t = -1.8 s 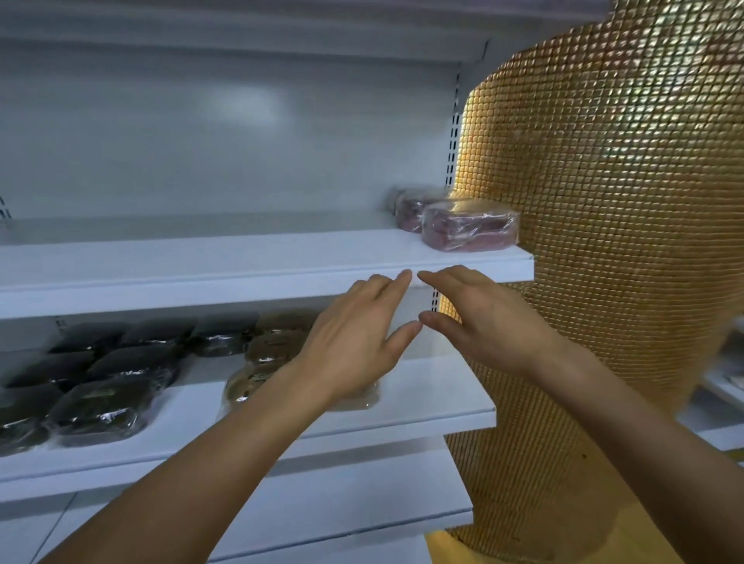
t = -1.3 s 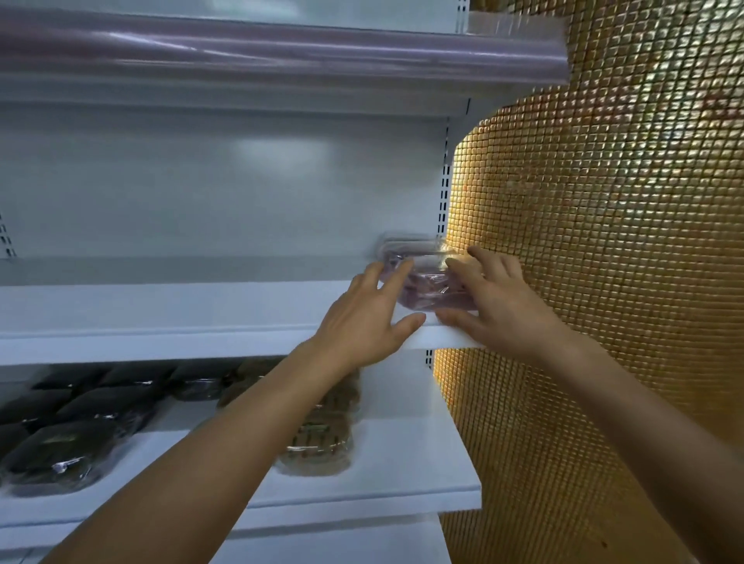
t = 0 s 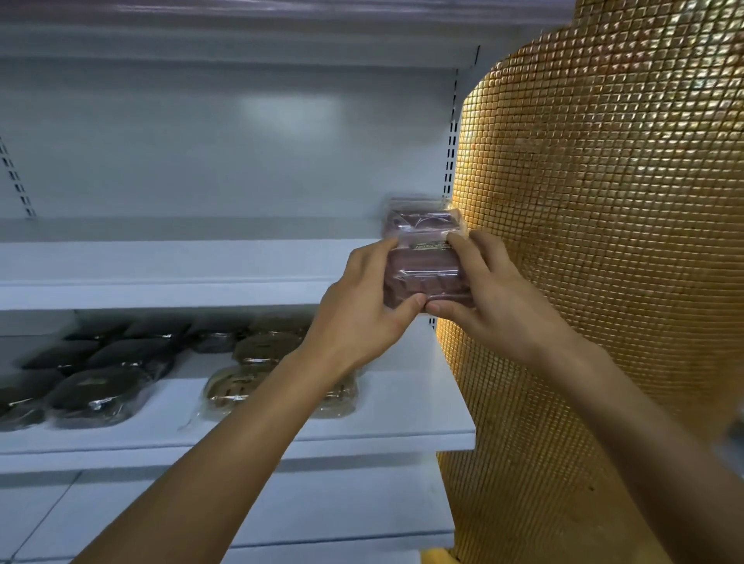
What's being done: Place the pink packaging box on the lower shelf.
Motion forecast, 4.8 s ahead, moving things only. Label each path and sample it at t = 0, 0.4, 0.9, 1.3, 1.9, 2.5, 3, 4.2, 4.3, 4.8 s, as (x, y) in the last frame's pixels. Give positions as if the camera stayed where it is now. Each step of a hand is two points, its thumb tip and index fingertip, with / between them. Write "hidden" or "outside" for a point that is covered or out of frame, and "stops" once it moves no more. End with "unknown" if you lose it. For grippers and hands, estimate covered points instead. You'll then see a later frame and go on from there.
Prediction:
pink plastic-wrapped soap box: (427, 272) (400, 356) (410, 408) (420, 404) (411, 363) (407, 351) (406, 337) (408, 331) stops
left hand: (422, 297)/(398, 234) (399, 385)/(373, 311) (411, 425)/(391, 368) (415, 417)/(402, 374) (402, 377)/(390, 341) (395, 366)/(388, 331) (395, 344)/(388, 322) (399, 351)/(393, 322) (402, 352)/(396, 321) (398, 370)/(392, 328)
right hand: (429, 307)/(452, 237) (413, 388)/(437, 314) (420, 429)/(435, 375) (443, 424)/(437, 375) (425, 378)/(423, 340) (427, 368)/(415, 334) (425, 350)/(417, 318) (417, 349)/(426, 318) (421, 351)/(429, 322) (427, 365)/(431, 325)

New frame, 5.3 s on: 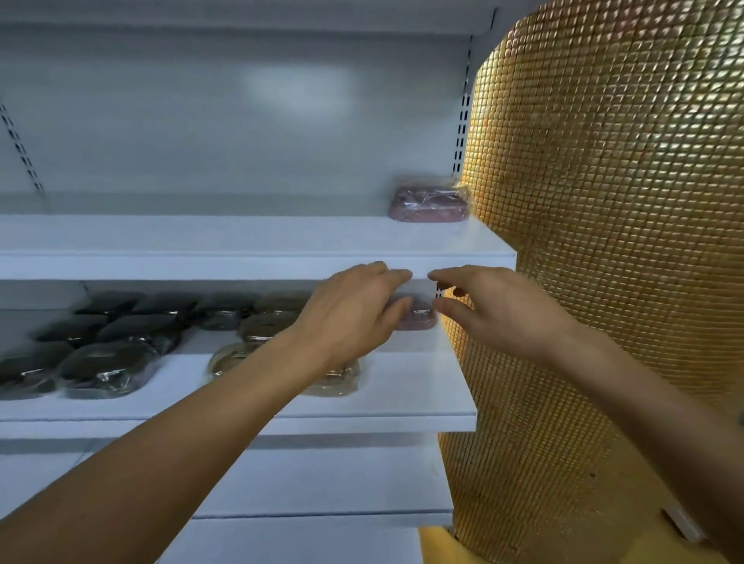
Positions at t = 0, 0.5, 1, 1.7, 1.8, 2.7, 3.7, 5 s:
pink plastic-wrapped soap box: (430, 203) (430, 203) (428, 202) (426, 205) (425, 208) (415, 289) (422, 394) (414, 331)
left hand: (407, 295)/(410, 274) (414, 223)/(409, 193) (425, 209)/(409, 167) (433, 222)/(406, 185) (431, 223)/(403, 182) (413, 334)/(383, 250) (419, 410)/(400, 358) (406, 346)/(392, 307)
right hand: (435, 297)/(427, 268) (451, 229)/(452, 194) (436, 213)/(458, 168) (432, 224)/(453, 186) (432, 226)/(454, 185) (428, 331)/(449, 248) (429, 414)/(441, 362) (423, 351)/(422, 313)

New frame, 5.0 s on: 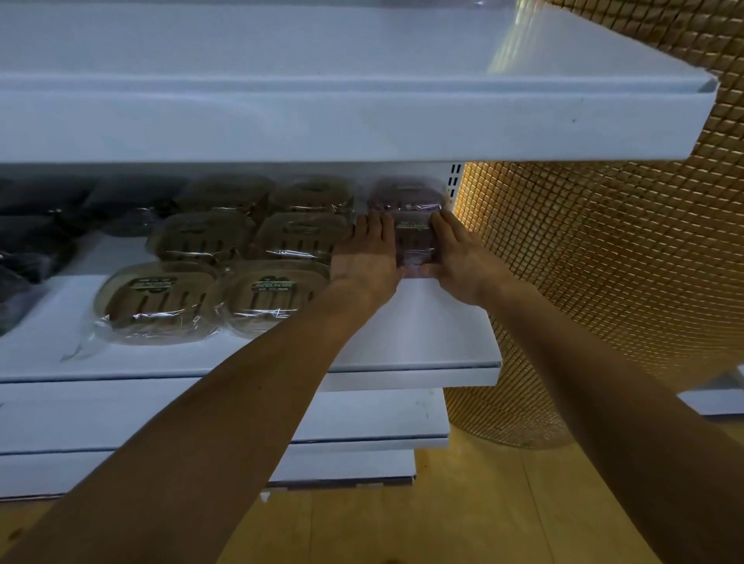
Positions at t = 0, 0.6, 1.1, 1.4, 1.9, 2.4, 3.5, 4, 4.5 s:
left hand: (402, 265)/(383, 207) (404, 274)/(386, 205) (406, 331)/(385, 247) (418, 325)/(387, 201) (476, 203)/outside outside outside outside (475, 20)/outside
right hand: (426, 270)/(428, 215) (421, 273)/(440, 213) (434, 332)/(451, 257) (426, 337)/(447, 218) (519, 205)/(519, 29) (556, 6)/outside outside outside (508, 17)/outside

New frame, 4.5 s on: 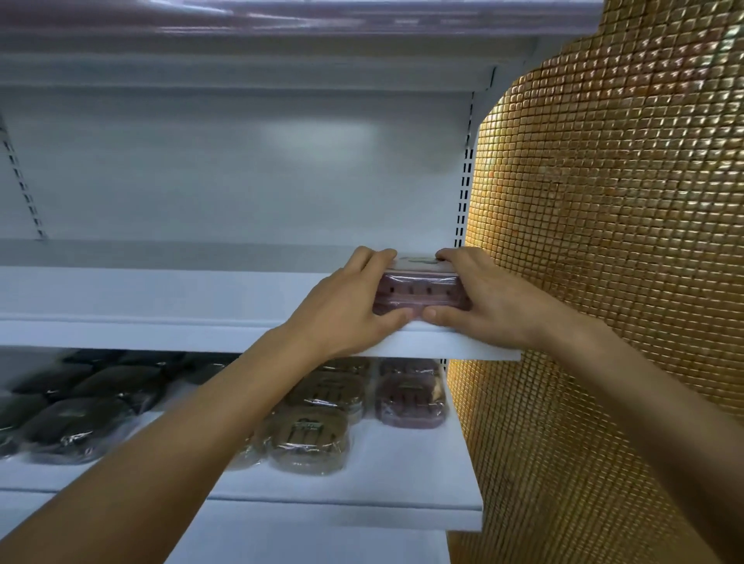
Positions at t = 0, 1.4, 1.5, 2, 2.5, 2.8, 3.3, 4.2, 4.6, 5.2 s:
pink plastic-wrapped soap box: (420, 287) (401, 459) (403, 469) (415, 468) (417, 442) (418, 443) (409, 434) (426, 437) stops
left hand: (412, 310)/(396, 250) (382, 504)/(373, 421) (386, 508)/(378, 429) (399, 491)/(391, 433) (398, 466)/(392, 411) (399, 465)/(392, 410) (405, 454)/(390, 395) (277, 468)/(271, 415) (187, 484)/(188, 428) (83, 473)/(85, 424)
right hand: (421, 313)/(435, 252) (397, 510)/(408, 425) (401, 513)/(410, 433) (418, 496)/(426, 432) (413, 468)/(423, 410) (414, 468)/(424, 410) (403, 460)/(421, 401) (311, 465)/(311, 418) (212, 480)/(223, 428) (91, 465)/(108, 418)

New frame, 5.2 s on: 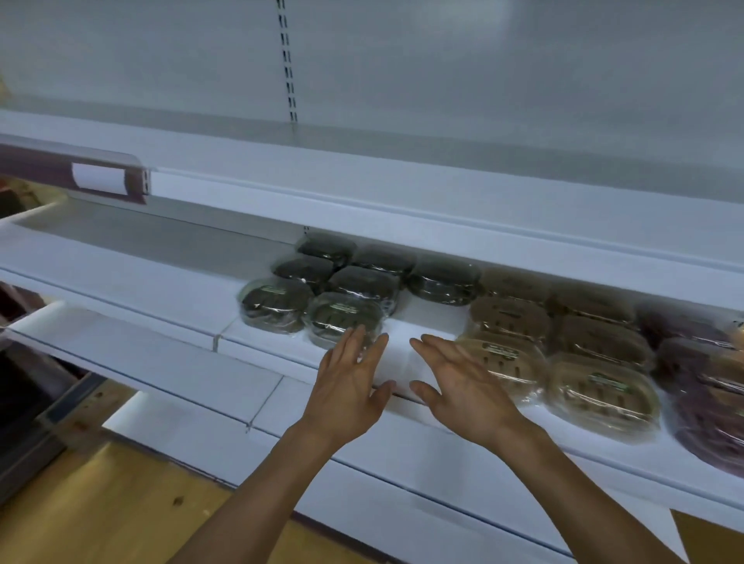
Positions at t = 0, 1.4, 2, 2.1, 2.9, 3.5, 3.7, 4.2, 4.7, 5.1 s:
left hand: (391, 375)/(383, 327) (255, 298)/(258, 270) (279, 250)/(285, 244) (284, 252)/(290, 247) (292, 259)/(301, 251) (273, 268)/(274, 256) (278, 274)/(278, 256) (254, 263)/(260, 257) (255, 302)/(249, 275) (254, 291)/(254, 263)
right hand: (409, 372)/(409, 327) (267, 304)/(298, 289) (288, 273)/(321, 265) (299, 270)/(329, 259) (307, 264)/(332, 261) (292, 275)/(319, 268) (282, 275)/(319, 271) (284, 280)/(311, 273) (278, 296)/(311, 292) (274, 289)/(308, 278)

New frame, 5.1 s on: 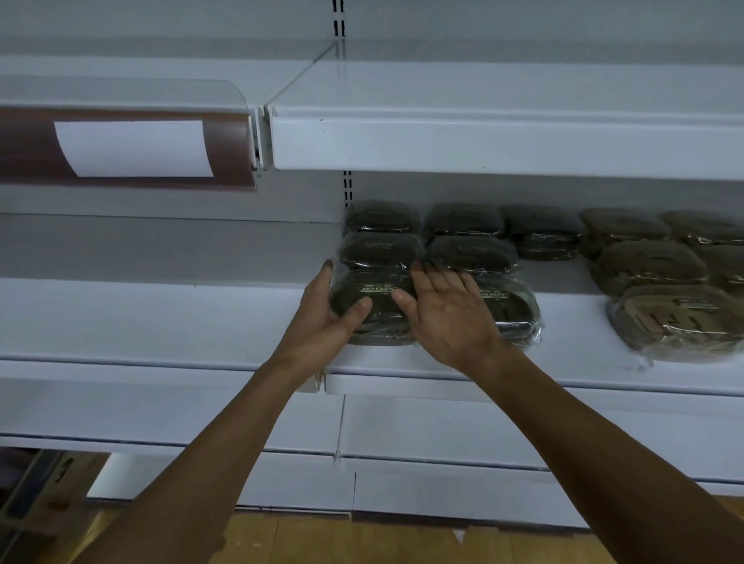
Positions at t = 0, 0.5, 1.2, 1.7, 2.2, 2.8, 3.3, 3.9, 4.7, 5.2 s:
left hand: (371, 299)/(343, 258) (420, 253)/(411, 229) (417, 239)/(411, 222) (421, 241)/(416, 226) (418, 258)/(415, 233) (450, 280)/(441, 258) (457, 288)/(443, 261) (483, 271)/(466, 245) (504, 239)/(483, 222) (503, 237)/(482, 220)
right hand: (400, 290)/(415, 264) (456, 254)/(457, 244) (450, 240)/(457, 232) (464, 245)/(471, 223) (463, 256)/(472, 240) (480, 278)/(485, 254) (480, 303)/(483, 293) (508, 272)/(509, 253) (542, 261)/(550, 228) (544, 261)/(540, 223)

